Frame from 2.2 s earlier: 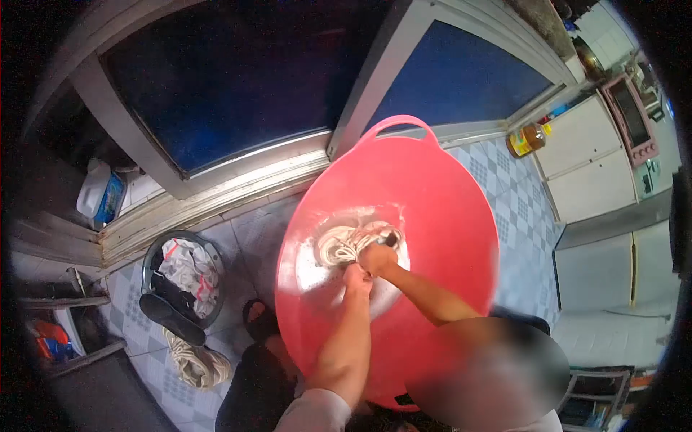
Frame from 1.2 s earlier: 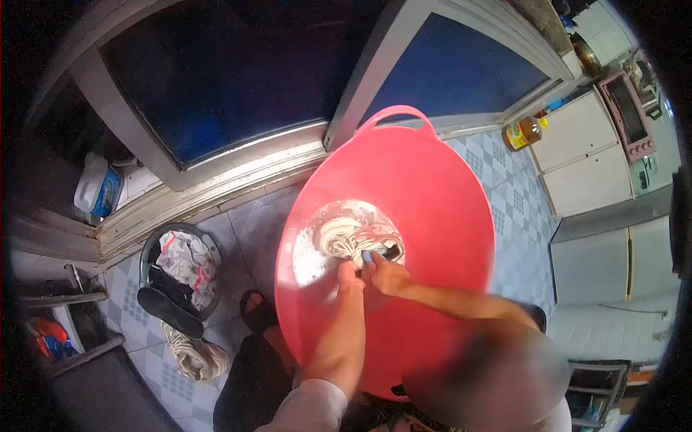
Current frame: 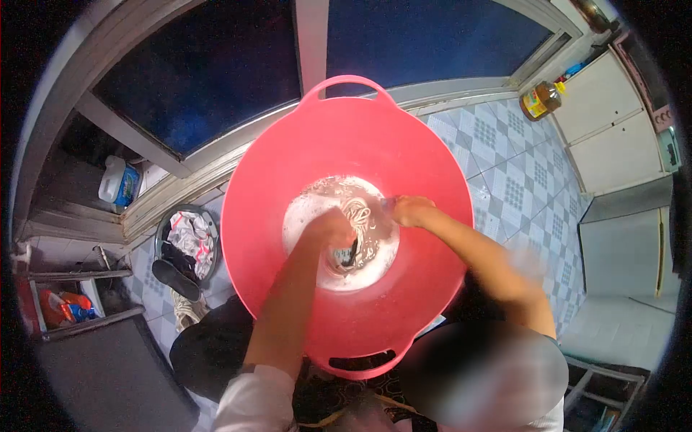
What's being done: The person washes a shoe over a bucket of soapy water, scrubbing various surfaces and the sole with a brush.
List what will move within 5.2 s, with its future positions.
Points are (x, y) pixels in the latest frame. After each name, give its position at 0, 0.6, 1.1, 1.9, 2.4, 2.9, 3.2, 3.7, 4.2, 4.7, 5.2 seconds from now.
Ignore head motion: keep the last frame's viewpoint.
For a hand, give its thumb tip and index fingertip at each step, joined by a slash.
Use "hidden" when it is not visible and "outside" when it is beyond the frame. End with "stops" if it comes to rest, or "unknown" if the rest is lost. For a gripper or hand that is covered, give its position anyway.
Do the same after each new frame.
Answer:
white sneaker: (350, 231) (341, 232) (352, 248) (358, 171) (358, 124) (363, 95) (356, 87) (348, 105) (367, 155) (370, 159) (369, 176)
blue scrub brush: (393, 204) (393, 212) (380, 210) (436, 183) (448, 175) (452, 144) (449, 147) (406, 177) (469, 143) (467, 142) (451, 144)
left hand: (342, 237)/(339, 235) (342, 226)/(337, 217) (350, 205)/(331, 202) (362, 226)/(319, 188) (364, 233)/(314, 153) (365, 197)/(298, 116) (363, 194)/(298, 113) (291, 155)/(293, 130) (310, 150)/(324, 134) (294, 164)/(292, 153) (276, 152)/(326, 126)
right hand: (384, 211)/(385, 208) (391, 217)/(400, 213) (376, 236)/(365, 219) (433, 214)/(465, 148) (408, 215)/(483, 136) (393, 184)/(479, 95) (393, 188)/(493, 97) (370, 216)/(465, 123) (462, 147)/(422, 126) (454, 135)/(422, 122) (434, 144)/(402, 134)

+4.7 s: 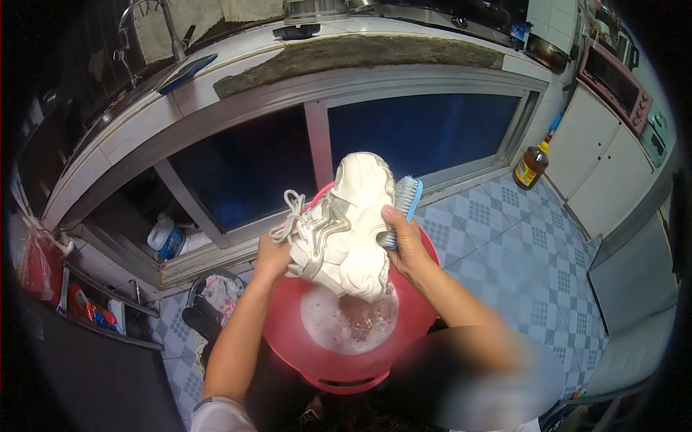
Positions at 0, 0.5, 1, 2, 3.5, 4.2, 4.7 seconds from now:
white sneaker: (346, 229) (341, 235) (345, 245) (329, 262) (311, 268) (307, 283) (304, 276)
blue scrub brush: (402, 211) (393, 214) (359, 230) (337, 218) (355, 229) (378, 280) (346, 344)
left hand: (303, 232)/(304, 228) (292, 219)/(317, 208) (335, 233)/(347, 232) (311, 243)/(325, 236) (341, 288)/(341, 276) (309, 279)/(307, 274) (307, 284)/(306, 278)
right hand: (387, 207)/(377, 204) (376, 214)/(366, 213) (363, 240)/(370, 202) (334, 241)/(335, 206) (351, 249)/(348, 220) (372, 281)/(385, 279) (333, 343)/(331, 335)

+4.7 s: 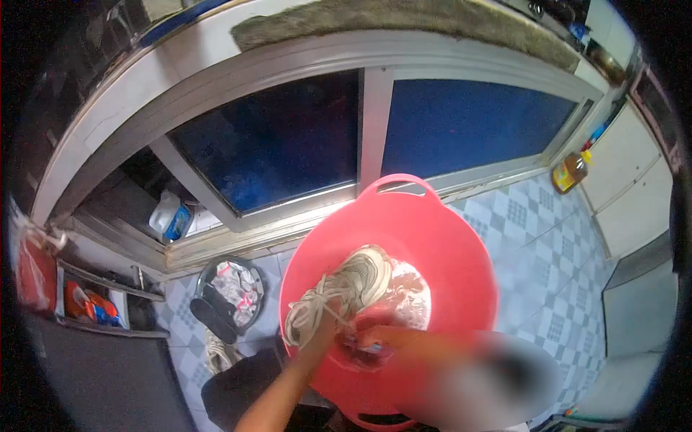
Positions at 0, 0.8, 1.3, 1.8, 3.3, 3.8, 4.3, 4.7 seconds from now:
white sneaker: (342, 291) (352, 325) (366, 313) (386, 294) (411, 276) (402, 304) (405, 283) (410, 284)
blue scrub brush: (369, 345) (395, 295) (417, 280) (476, 276) (482, 325) (483, 331) (421, 297) (436, 258)
left hand: (347, 302)/(344, 292) (383, 333)/(385, 325) (397, 329)/(400, 312) (377, 324)/(386, 309) (374, 321)/(387, 297) (393, 315)/(393, 297) (388, 308)/(400, 291) (400, 312)/(415, 274)
right hand: (355, 343)/(353, 333) (392, 307)/(392, 273) (412, 295)/(409, 266) (476, 250)/(458, 245) (489, 271)/(452, 266) (474, 272)/(443, 285) (419, 303)/(431, 265) (423, 265)/(441, 229)

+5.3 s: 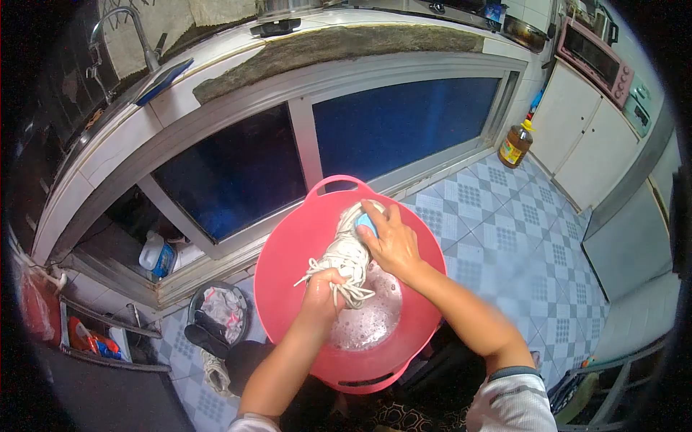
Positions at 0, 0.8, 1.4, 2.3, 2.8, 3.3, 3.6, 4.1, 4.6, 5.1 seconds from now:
white sneaker: (346, 254) (342, 247) (340, 246) (334, 247) (320, 248) (318, 255) (316, 265) (326, 258) (323, 259) (338, 252)
blue scrub brush: (369, 227) (361, 236) (367, 238) (368, 243) (369, 239) (343, 255) (347, 247) (340, 268) (358, 227) (367, 217)
left hand: (340, 279)/(355, 248) (337, 262)/(346, 247) (337, 274)/(349, 254) (337, 279)/(347, 262) (339, 277)/(338, 263) (342, 274)/(335, 252) (343, 280)/(338, 260) (338, 280)/(335, 264) (335, 279)/(337, 268) (327, 277)/(338, 254)
right hand: (361, 229)/(368, 205) (354, 247)/(365, 203) (357, 254)/(367, 204) (357, 258)/(367, 209) (360, 253)/(372, 209) (335, 265)/(336, 226) (339, 255)/(342, 221) (336, 268)/(341, 229) (342, 244)/(348, 210) (358, 222)/(368, 192)

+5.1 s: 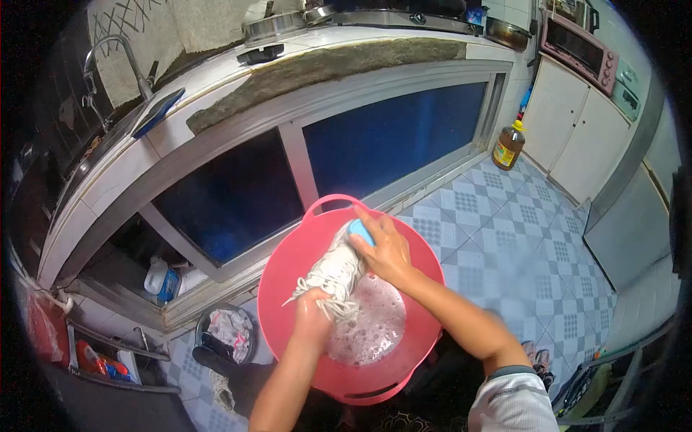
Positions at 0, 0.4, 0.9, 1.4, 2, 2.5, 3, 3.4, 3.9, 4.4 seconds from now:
white sneaker: (336, 270) (344, 265) (346, 266) (347, 267) (342, 275) (349, 277) (349, 277) (340, 262) (337, 261) (322, 280)
blue scrub brush: (361, 234) (372, 237) (376, 237) (374, 238) (356, 243) (389, 236) (395, 293) (392, 287) (414, 244) (406, 258)
left hand: (327, 294)/(336, 272) (321, 281)/(332, 262) (324, 278)/(336, 262) (324, 277)/(337, 265) (323, 278)/(338, 272) (319, 285)/(337, 277) (307, 277)/(336, 268) (303, 270)/(325, 250) (313, 266)/(333, 262) (283, 275)/(296, 265)
right hand: (353, 240)/(361, 210) (368, 236)/(373, 209) (372, 235)/(377, 212) (371, 238)/(376, 213) (347, 260)/(349, 227) (388, 207)/(385, 205) (365, 266)/(359, 279) (377, 253)/(363, 277) (396, 238)/(395, 236) (383, 256)/(386, 253)

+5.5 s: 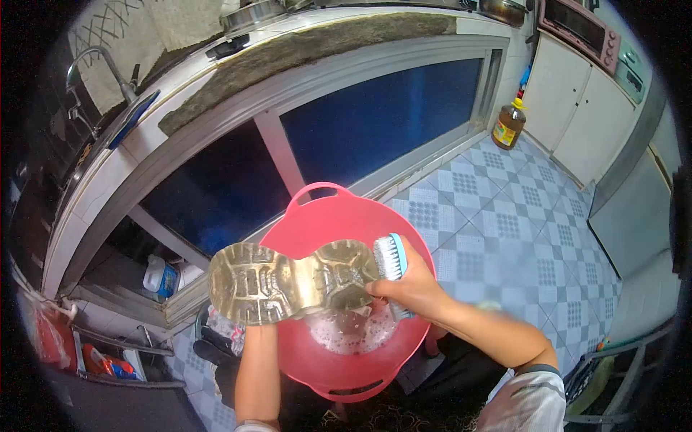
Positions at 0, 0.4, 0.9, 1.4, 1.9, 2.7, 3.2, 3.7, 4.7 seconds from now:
white sneaker: (294, 281) (298, 277) (297, 283) (294, 287) (292, 293) (298, 263) (294, 256) stops
blue scrub brush: (394, 270) (390, 258) (389, 262) (388, 269) (391, 284) (394, 293) (394, 299) (391, 302) (388, 303)
left hand: (238, 268)/(257, 256) (242, 267)/(261, 256) (244, 267)/(262, 257) (244, 270)/(261, 260) (240, 273)/(255, 267) (238, 244)/(238, 236) (269, 265)/(226, 225) (260, 267)/(227, 222) (265, 263)/(227, 221)
right hand: (371, 285)/(376, 245) (365, 275)/(381, 235) (370, 281)/(385, 239) (362, 285)/(377, 248) (359, 292)/(374, 256) (368, 294)/(388, 273) (363, 308)/(392, 275) (361, 312)/(388, 278) (361, 312)/(386, 280)

